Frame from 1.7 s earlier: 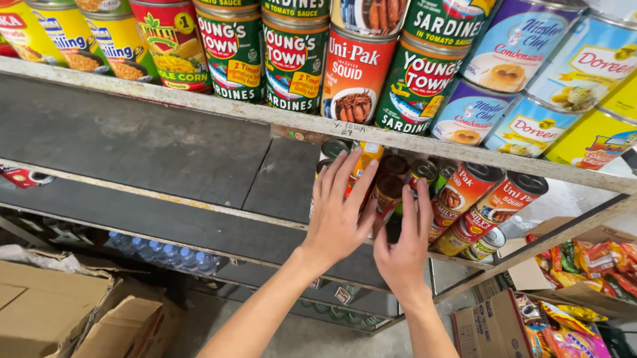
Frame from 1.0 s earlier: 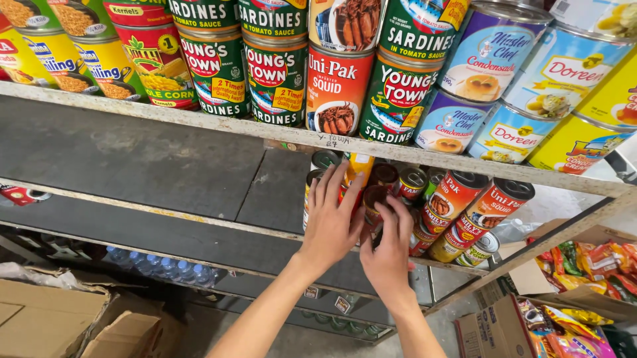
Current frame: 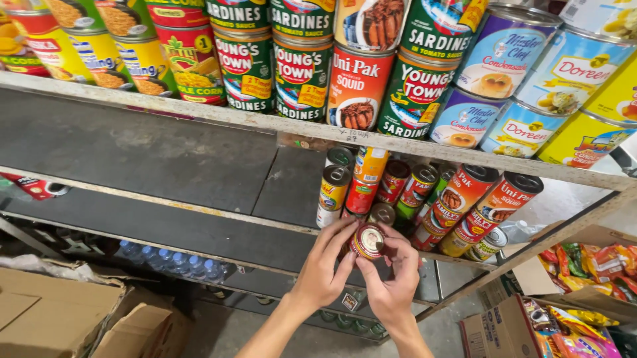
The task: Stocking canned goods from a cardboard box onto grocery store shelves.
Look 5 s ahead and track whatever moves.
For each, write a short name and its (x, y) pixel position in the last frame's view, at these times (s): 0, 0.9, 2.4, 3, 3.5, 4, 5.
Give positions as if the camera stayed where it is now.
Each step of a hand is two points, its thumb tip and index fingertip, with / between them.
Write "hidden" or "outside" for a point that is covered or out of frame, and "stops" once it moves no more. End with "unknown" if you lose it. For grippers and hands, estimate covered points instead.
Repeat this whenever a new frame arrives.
small red can with dark red lid: (368, 242) outside outside outside outside outside outside
left hand: (352, 253)/(353, 223) outside/(99, 343) outside outside outside outside outside
right hand: (361, 257)/(385, 240) outside/(132, 335) outside outside outside outside outside

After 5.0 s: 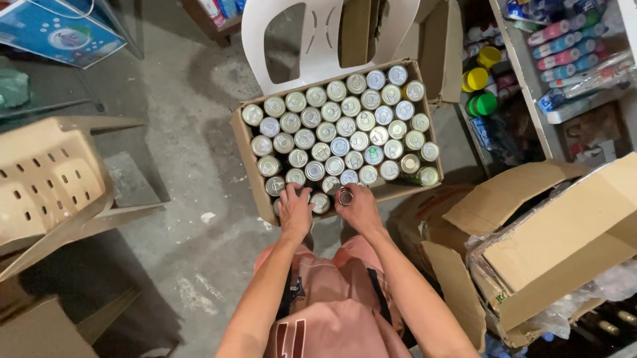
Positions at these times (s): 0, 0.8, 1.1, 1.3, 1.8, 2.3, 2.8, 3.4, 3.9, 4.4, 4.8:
left hand: (314, 206)/(310, 188) (313, 204)/(314, 202) (314, 206)/(316, 202) (315, 206)/(316, 202) (325, 199)/(321, 194) (325, 203)/(320, 196) (327, 197)/(323, 189) (442, 226)/(445, 214) outside outside outside
right hand: (338, 203)/(346, 187) (339, 205)/(351, 187) (341, 207)/(355, 188) (340, 207)/(351, 187) (342, 206)/(354, 186) (349, 209)/(361, 191) (363, 219)/(377, 204) (442, 254)/(456, 239) outside outside outside

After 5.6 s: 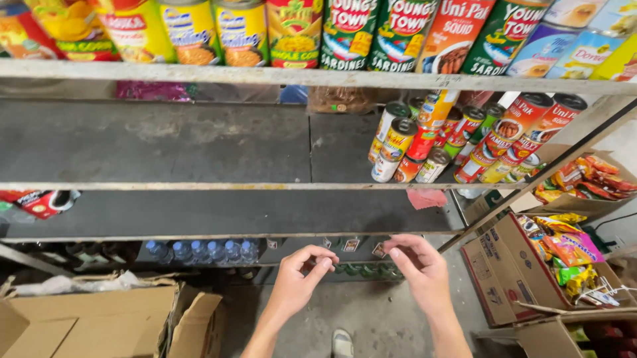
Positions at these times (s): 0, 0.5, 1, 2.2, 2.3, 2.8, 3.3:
yellow Argentina can: (436, 108) (436, 108) (433, 114) (351, 206) (337, 211) (261, 270) outside
left hand: (329, 260)/(333, 258) (385, 204)/(386, 197) (416, 189)/(415, 183) (326, 211)/(324, 192) (317, 217)/(312, 198) (244, 273)/(242, 253) outside
right hand: (394, 252)/(394, 240) (439, 155)/(445, 147) (430, 122)/(457, 100) (366, 214)/(350, 195) (353, 219)/(333, 202) (279, 266)/(252, 259) outside

